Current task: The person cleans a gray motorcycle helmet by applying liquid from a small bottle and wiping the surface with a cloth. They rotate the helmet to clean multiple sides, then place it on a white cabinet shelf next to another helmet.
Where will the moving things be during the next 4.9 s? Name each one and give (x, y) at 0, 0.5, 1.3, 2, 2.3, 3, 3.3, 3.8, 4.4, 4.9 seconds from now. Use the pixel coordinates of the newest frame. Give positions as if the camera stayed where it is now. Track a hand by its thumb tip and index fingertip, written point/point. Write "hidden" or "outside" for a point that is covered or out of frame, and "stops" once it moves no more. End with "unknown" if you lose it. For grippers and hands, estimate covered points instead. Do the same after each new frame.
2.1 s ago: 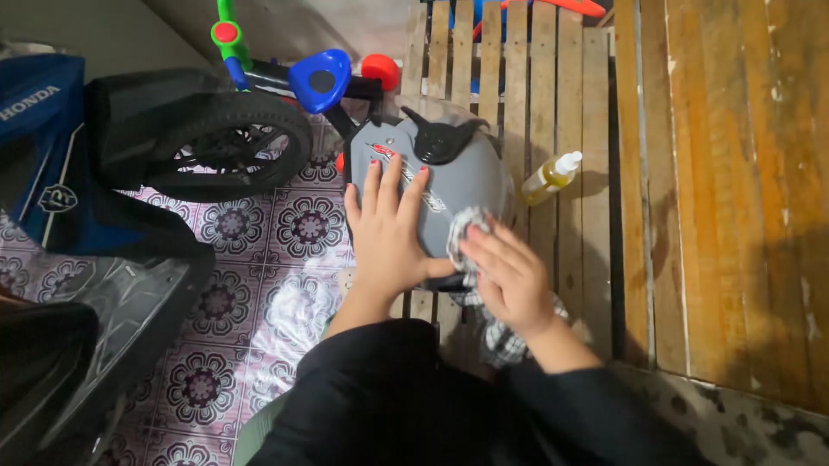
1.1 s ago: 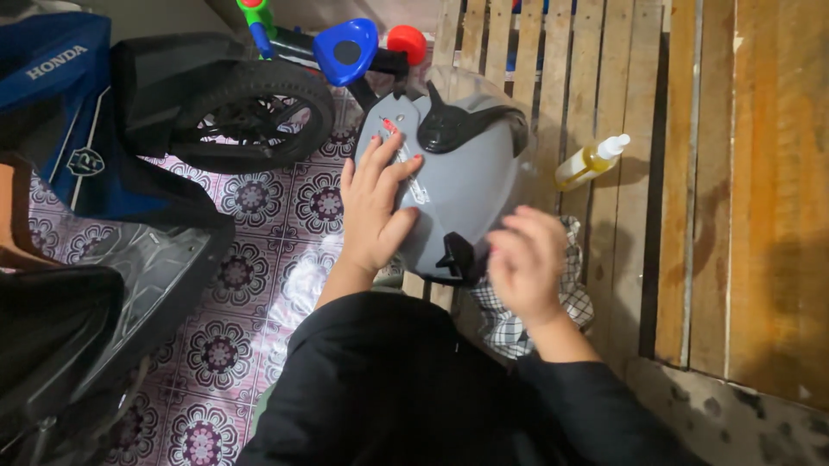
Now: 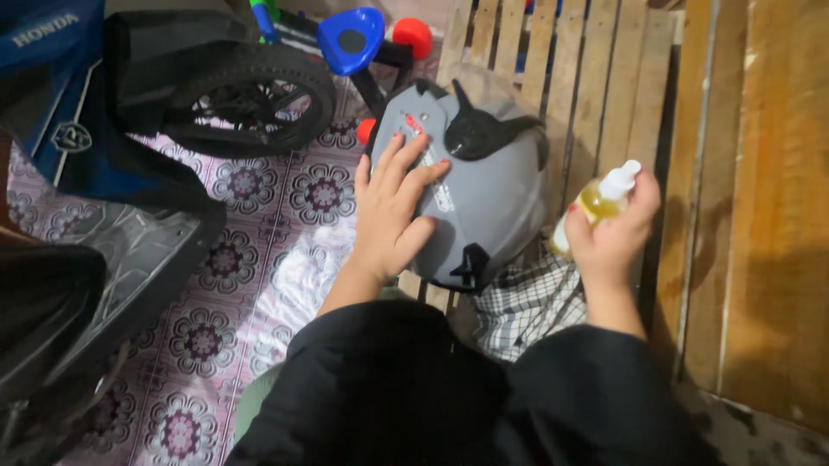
gray motorcycle helmet: (456, 181) (447, 176) (444, 168) (443, 168) (440, 171) (445, 169) (438, 169) (435, 165) (431, 168) (440, 170)
black and white checkered cloth: (526, 300) (526, 300) (526, 300) (526, 300) (526, 300) (526, 300) (526, 300) (475, 247) (470, 236) (478, 236)
small spray bottle of yellow liquid: (593, 210) (470, 283) (419, 264) (433, 273) (525, 225) (568, 208) (553, 201) stops
left hand: (436, 223)/(442, 166) (443, 242)/(432, 160) (447, 244)/(444, 160) (448, 242)/(441, 155) (446, 241)/(437, 157) (454, 235)/(442, 150) (450, 236)/(437, 151) (457, 249)/(440, 143) (460, 243)/(436, 141) (465, 250)/(445, 144)
right hand: (579, 205)/(635, 178) (501, 285)/(517, 216) (458, 270)/(481, 213) (468, 264)/(484, 219) (552, 211)/(606, 180) (556, 208)/(633, 184) (557, 230)/(594, 222) (484, 239)/(490, 213) (464, 241)/(453, 214) (481, 235)/(470, 212)

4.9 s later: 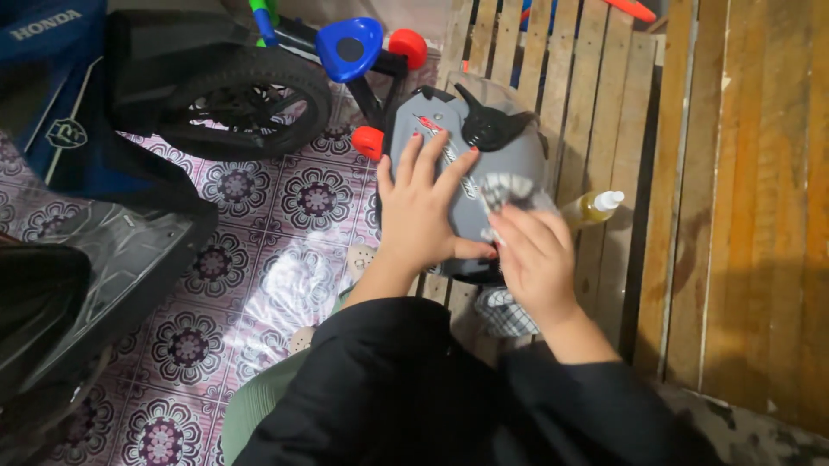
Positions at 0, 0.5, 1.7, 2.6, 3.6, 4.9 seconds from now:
black and white checkered cloth: (510, 239) (504, 233) (506, 247) (517, 256) (520, 239) (549, 237)
right hand: (509, 239)/(499, 216) (503, 222)/(485, 194) (505, 186)/(483, 166) (508, 243)/(491, 226) (522, 172)/(510, 150) (504, 177)/(499, 158)

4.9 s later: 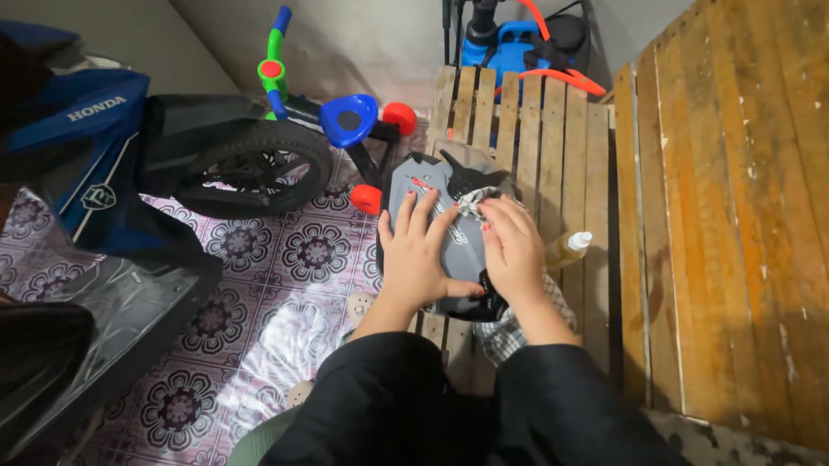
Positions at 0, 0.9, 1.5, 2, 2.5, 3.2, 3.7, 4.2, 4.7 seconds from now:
gray motorcycle helmet: (453, 230) (459, 225) (447, 226) (436, 227) (432, 225) (430, 228) (440, 223) (437, 219) (439, 216)
black and white checkered cloth: (516, 295) (545, 294) (536, 296) (526, 291) (523, 292) (524, 282) (528, 285) (519, 281) (519, 249)
left hand: (480, 292)/(454, 209) (464, 296)/(431, 216) (465, 290)/(422, 199) (458, 289)/(421, 200) (460, 288)/(420, 200) (458, 288)/(416, 204) (462, 290)/(426, 205) (466, 286)/(410, 198) (460, 289)/(413, 201)
right hand: (489, 229)/(485, 211) (519, 222)/(520, 198) (497, 245)/(496, 223) (487, 221)/(480, 199) (481, 224)/(476, 201) (488, 197)/(487, 178) (478, 210)/(468, 191) (473, 209)/(466, 194) (458, 243)/(444, 222)

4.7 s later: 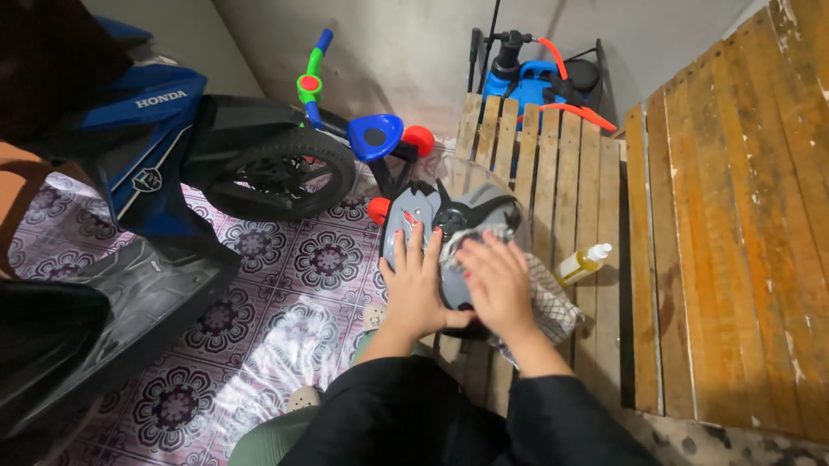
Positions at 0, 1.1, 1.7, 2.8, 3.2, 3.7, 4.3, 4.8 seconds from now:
gray motorcycle helmet: (456, 249) (453, 251) (434, 251) (428, 251) (423, 241) (431, 232) (429, 236) (425, 237)
black and white checkered cloth: (528, 287) (507, 303) (496, 300) (479, 318) (443, 330) stops
small spray bottle of yellow liquid: (582, 264) (582, 264) (582, 264) (582, 264) (582, 264) (582, 264) (547, 255) (501, 293)
left hand: (469, 320)/(433, 232) (454, 282)/(414, 226) (448, 290)/(382, 232) (444, 296)/(385, 228) (451, 287)/(396, 222) (452, 291)/(403, 219) (457, 284)/(408, 217) (457, 285)/(404, 219)
right hand: (472, 274)/(462, 253) (529, 234)/(517, 220) (462, 257)/(464, 230) (500, 278)/(495, 277) (446, 281)/(435, 261) (452, 282)/(442, 264) (533, 252)/(581, 240) (519, 289)/(547, 229)

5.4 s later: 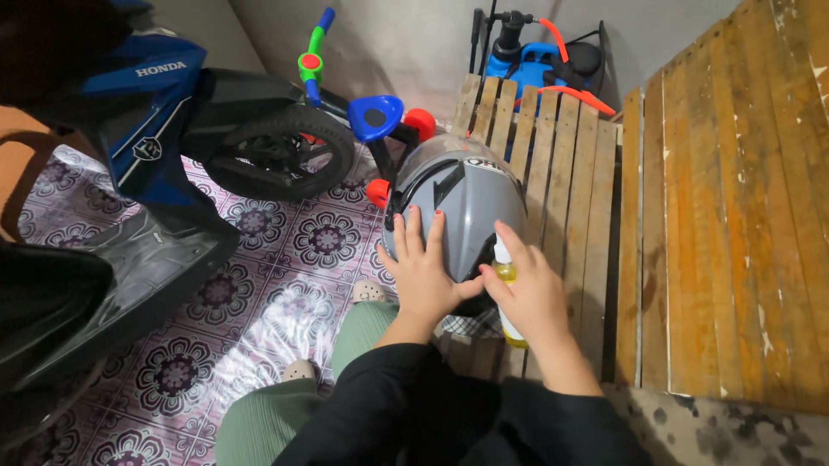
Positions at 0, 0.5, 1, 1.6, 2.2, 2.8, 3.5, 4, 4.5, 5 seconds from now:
black and white checkered cloth: (474, 322) (474, 322) (474, 322) (474, 322) (528, 297) (496, 214) (501, 214) (501, 234) (519, 217) (509, 220)
small spray bottle of yellow liquid: (509, 290) (491, 289) (543, 244) (576, 264) stops
left hand: (485, 276)/(436, 213) (482, 273)/(429, 212) (488, 280)/(432, 214) (495, 282)/(443, 212) (489, 280)/(439, 211) (488, 274)/(445, 207) (487, 273)/(438, 204) (492, 269)/(450, 196) stops
right hand: (483, 271)/(501, 225) (474, 266)/(487, 224) (533, 243)/(576, 207) (561, 251)/(621, 242) (538, 286)/(557, 271) (485, 245)/(474, 223) (491, 240)/(479, 228) (499, 259)/(490, 250) (517, 239)/(503, 226) (494, 255)/(482, 240)

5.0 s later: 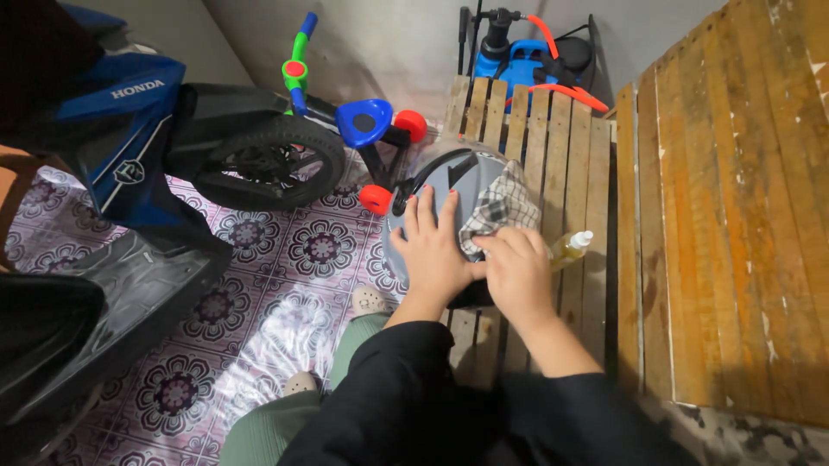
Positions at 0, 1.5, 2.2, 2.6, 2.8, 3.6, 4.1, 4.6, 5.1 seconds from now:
gray motorcycle helmet: (459, 223) (461, 228) (477, 228) (480, 228) (479, 226) (474, 228) (468, 224) stops
black and white checkered cloth: (503, 210) (503, 201) (507, 169) (515, 190) (507, 158) (503, 169) stops
left hand: (493, 260)/(450, 192) (495, 266)/(447, 196) (497, 272)/(444, 203) (497, 274)/(447, 203) (490, 276)/(444, 206) (491, 269)/(427, 196) (497, 271)/(440, 187) stops
right hand: (491, 249)/(479, 236) (501, 234)/(491, 226) (500, 204)/(486, 190) (494, 245)/(477, 236) (503, 191)/(494, 180) (492, 208)/(479, 194) (481, 202)/(490, 182) (472, 220)/(481, 209) (474, 216)/(483, 206)

